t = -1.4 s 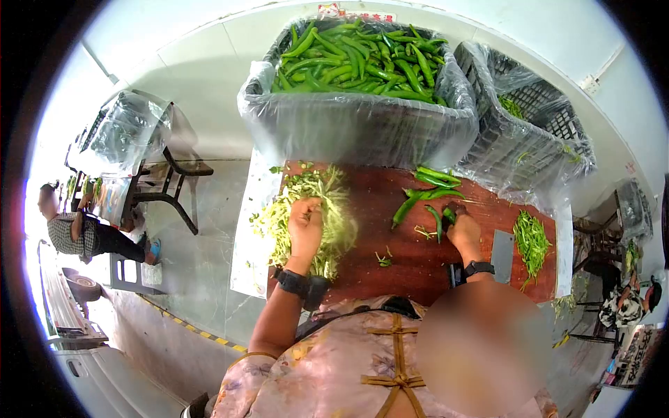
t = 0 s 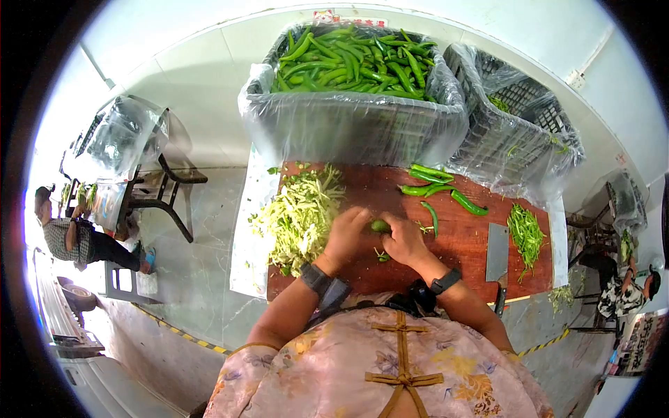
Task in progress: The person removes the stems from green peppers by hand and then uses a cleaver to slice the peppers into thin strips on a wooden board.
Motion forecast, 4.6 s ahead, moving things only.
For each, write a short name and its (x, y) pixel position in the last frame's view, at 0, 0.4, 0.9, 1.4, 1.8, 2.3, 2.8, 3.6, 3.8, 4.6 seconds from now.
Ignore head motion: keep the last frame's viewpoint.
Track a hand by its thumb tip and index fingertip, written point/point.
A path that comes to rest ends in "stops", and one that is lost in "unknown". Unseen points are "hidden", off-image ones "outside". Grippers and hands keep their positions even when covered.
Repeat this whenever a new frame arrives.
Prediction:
short green pepper: (380, 225) (433, 218) (468, 221) (464, 218) stops
small thin green pepper: (433, 215) (433, 215) (428, 212) (385, 221) (383, 221) (381, 224) (380, 223) (381, 216) (381, 214) (388, 226)
left hand: (369, 213)/(373, 217) (320, 193)/(320, 190) (329, 201)/(331, 191) (373, 218)/(371, 210) (374, 217)/(374, 216) (373, 217)/(378, 222) (373, 214)/(377, 219) (372, 213)/(374, 203) (376, 215)/(378, 208) (384, 226)/(383, 223)
right hand: (384, 232)/(377, 212) (434, 223)/(436, 211) (432, 215)/(438, 209) (389, 226)/(392, 213) (386, 226)/(385, 214) (388, 225)/(386, 218) (387, 225)/(383, 215) (390, 216)/(391, 212) (387, 214)/(388, 211) (394, 228)/(393, 222)

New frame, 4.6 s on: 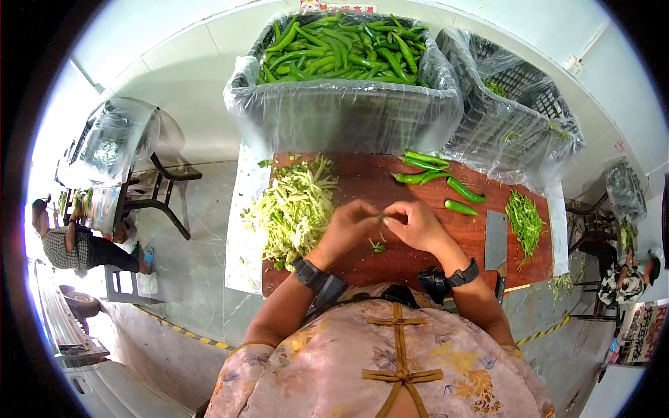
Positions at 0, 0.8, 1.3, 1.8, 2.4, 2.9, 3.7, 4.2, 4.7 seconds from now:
small thin green pepper: (382, 216) (383, 219) (384, 223) (384, 215) (381, 214) (381, 220) (377, 220) (341, 194) (362, 206)
left hand: (377, 217)/(375, 214) (376, 217)/(376, 217) (376, 215)/(377, 220) (372, 212)/(372, 212) (372, 213)/(372, 212) (373, 216)/(373, 217) (368, 209)/(371, 211) (337, 192)/(344, 180) (353, 192)/(359, 185)
right hand: (387, 219)/(386, 212) (388, 220)/(387, 221) (387, 217)/(383, 224) (383, 215)/(383, 210) (383, 216)/(381, 218) (385, 219)/(385, 224) (391, 217)/(385, 225) (365, 212)/(367, 204) (370, 201)/(368, 192)

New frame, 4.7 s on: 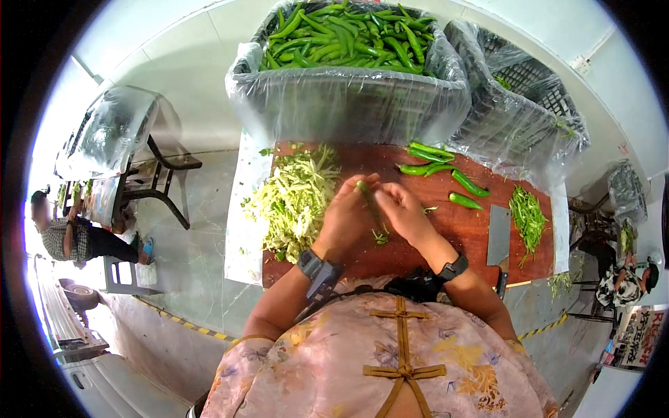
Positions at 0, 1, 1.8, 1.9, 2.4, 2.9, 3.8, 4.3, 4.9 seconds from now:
small thin green pepper: (367, 196) (387, 194) (403, 193) (422, 196) hidden hidden (456, 216) stops
slender green pepper: (438, 168) (438, 168) (438, 168) (438, 168) (438, 168) (428, 168) (372, 185) (400, 222) (414, 226)
left hand: (357, 182)/(364, 175) (374, 192)/(380, 191) (370, 187)/(375, 186) (353, 178)/(361, 176) (374, 192)/(377, 195) (372, 185)/(378, 193) (364, 183)/(373, 182) (381, 187)/(383, 191) (383, 192)/(387, 195)
right hand: (376, 192)/(373, 183) (386, 195)/(383, 190) (403, 191)/(399, 189) (420, 190)/(419, 190) (446, 187)/(448, 178) (428, 176)/(427, 156) (378, 191)/(369, 169) (390, 195)/(376, 187) (393, 201)/(391, 196)

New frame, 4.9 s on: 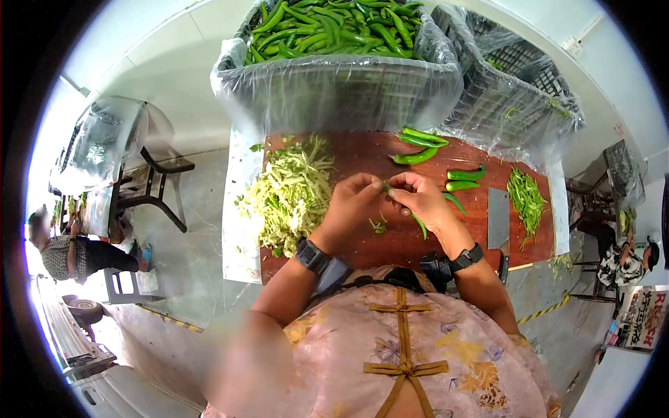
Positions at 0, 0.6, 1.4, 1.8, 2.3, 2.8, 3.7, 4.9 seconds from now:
slender green pepper: (412, 213) (414, 210) (462, 220) (477, 222) stops
curved green pepper: (415, 158) (415, 158) (415, 158) (406, 148) (420, 138) (399, 159) stops
long green pepper: (418, 141) (418, 141) (418, 141) (418, 141) (418, 141) (421, 139) (398, 161) (390, 175)
left hand: (378, 179)/(383, 183) (362, 172)/(369, 180) (322, 158)/(358, 148) (333, 166)/(350, 163) (396, 157)/(395, 145) (413, 164)/(421, 145) (370, 175)/(385, 176) (367, 153)/(386, 162)
right hand: (389, 188)/(387, 184) (396, 189)/(392, 185) (443, 171)/(442, 159) (405, 143)/(396, 142) (417, 154)/(411, 153) (444, 161)/(444, 159) (407, 165)/(407, 168) (367, 207)/(369, 172)

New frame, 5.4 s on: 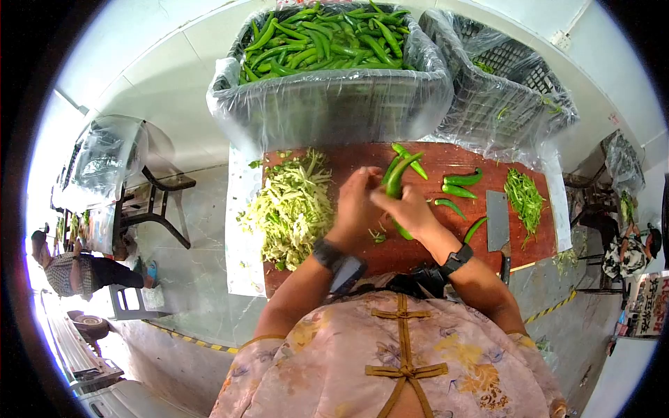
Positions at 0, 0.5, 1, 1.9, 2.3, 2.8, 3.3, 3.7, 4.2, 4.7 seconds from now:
long green pepper: (396, 178) (418, 163) (397, 183) (433, 175) (435, 167) (435, 168) (458, 168) (455, 193) stops
left hand: (366, 167)/(381, 172) (414, 200)/(417, 197) (387, 186)/(383, 175) (396, 204)/(397, 192) (387, 187)/(390, 187) (388, 185)/(392, 188) (351, 172)/(355, 171) (322, 151)/(335, 140) (408, 170)/(417, 172) (414, 190)/(425, 178)
right hand: (374, 195)/(376, 191) (406, 163)/(401, 161) (400, 188)/(398, 175) (433, 158)/(437, 155) (416, 167)/(416, 165) (417, 168)/(415, 166) (446, 172)/(443, 173) (392, 205)/(393, 198) (385, 208)/(384, 202) (397, 204)/(396, 194)

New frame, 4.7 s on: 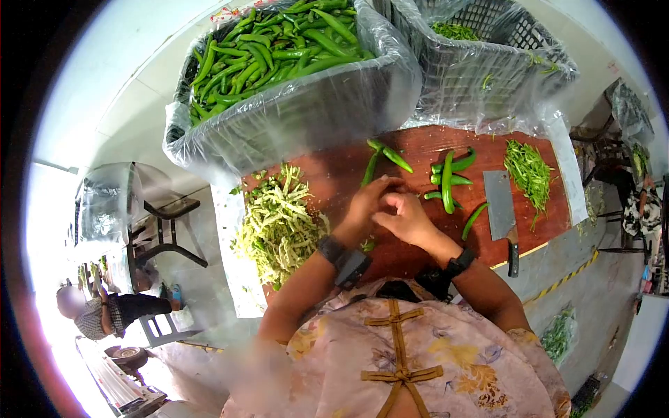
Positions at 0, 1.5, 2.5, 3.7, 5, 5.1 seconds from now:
curved green pepper: (371, 167) (368, 174) (324, 195) (361, 192) (400, 185) (400, 186)
straight bright green pepper: (392, 155) (387, 155) (357, 206) (376, 199) (418, 184) (418, 184)
left hand: (390, 195)/(403, 179) (364, 181)/(360, 158) (329, 192)/(339, 189) (360, 197)/(377, 194) (380, 218)/(379, 211) (382, 220)/(381, 211)
right hand: (372, 217)/(372, 203) (399, 167)/(402, 152) (376, 212)/(369, 217) (369, 211)/(367, 203) (391, 182)/(397, 185) (389, 183)/(398, 185)

